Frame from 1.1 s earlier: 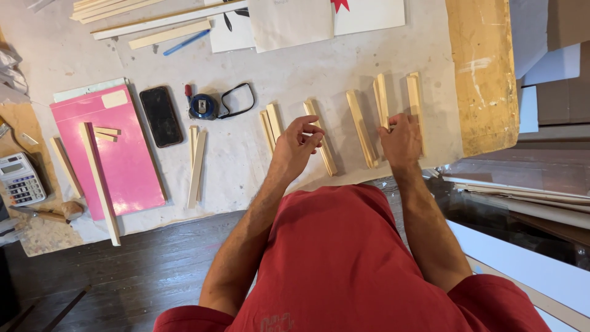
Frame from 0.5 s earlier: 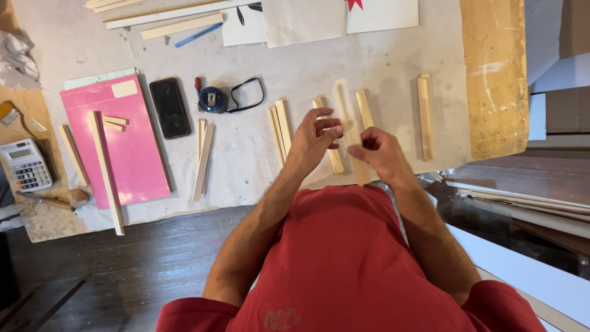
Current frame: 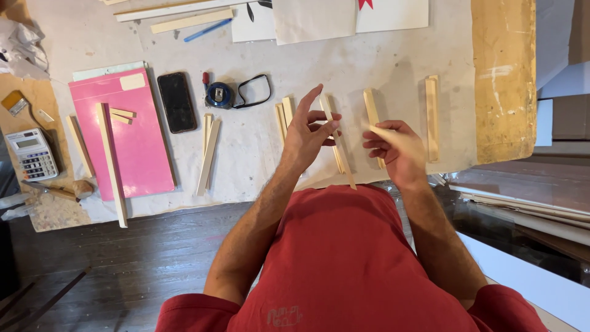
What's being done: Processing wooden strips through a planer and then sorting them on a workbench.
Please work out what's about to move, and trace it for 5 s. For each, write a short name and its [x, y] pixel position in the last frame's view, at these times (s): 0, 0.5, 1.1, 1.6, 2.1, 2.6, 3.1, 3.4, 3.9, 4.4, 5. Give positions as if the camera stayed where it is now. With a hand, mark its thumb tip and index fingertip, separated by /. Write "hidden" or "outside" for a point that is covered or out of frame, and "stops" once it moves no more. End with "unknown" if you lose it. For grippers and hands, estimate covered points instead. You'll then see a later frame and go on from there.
pair of light wooden strips: [340, 140] [344, 145] [344, 131] [343, 118] [346, 120] [406, 124] stops
pair of light wooden strips: [432, 119] [432, 119] [432, 119] [432, 119] [432, 119] [432, 119] [421, 109] [365, 124] [339, 118] [373, 124] [347, 137]
left hand: [336, 122]/[320, 89] [338, 123]/[326, 93] [344, 108]/[335, 76] [344, 90]/[341, 59] [345, 101]/[334, 68] [338, 125]/[324, 94] [343, 128]/[343, 115] [358, 119]/[355, 112] [339, 115]/[336, 114] [337, 123]/[333, 118] [333, 122]/[320, 108]
right hand: [382, 130]/[381, 126] [338, 153]/[342, 133] [340, 140]/[345, 114] [341, 124]/[346, 100] [346, 131]/[350, 105] [404, 127]/[417, 116] [414, 117]/[419, 115] [357, 138]/[358, 132] [368, 127]/[364, 116] [376, 124]/[376, 114] [348, 146]/[349, 127]

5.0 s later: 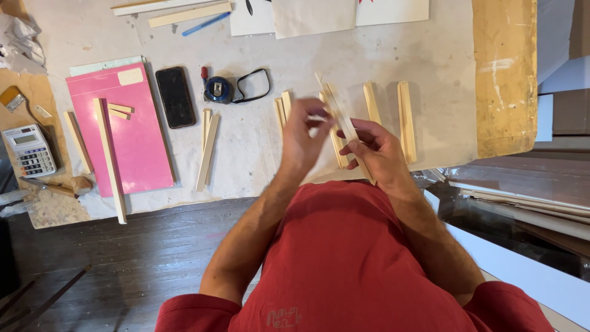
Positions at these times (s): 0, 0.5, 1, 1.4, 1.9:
pair of light wooden strips: [348, 132] [338, 138] [342, 123] [343, 107] [169, 220]
left hand: [334, 119]/[321, 104] [340, 114]/[329, 77] [335, 93]/[326, 61] [339, 134]/[318, 109] [275, 210]/[260, 201]
right hand: [349, 143]/[349, 124] [344, 144]/[344, 122] [343, 143]/[345, 121] [348, 135]/[347, 113] [256, 180]/[252, 173]

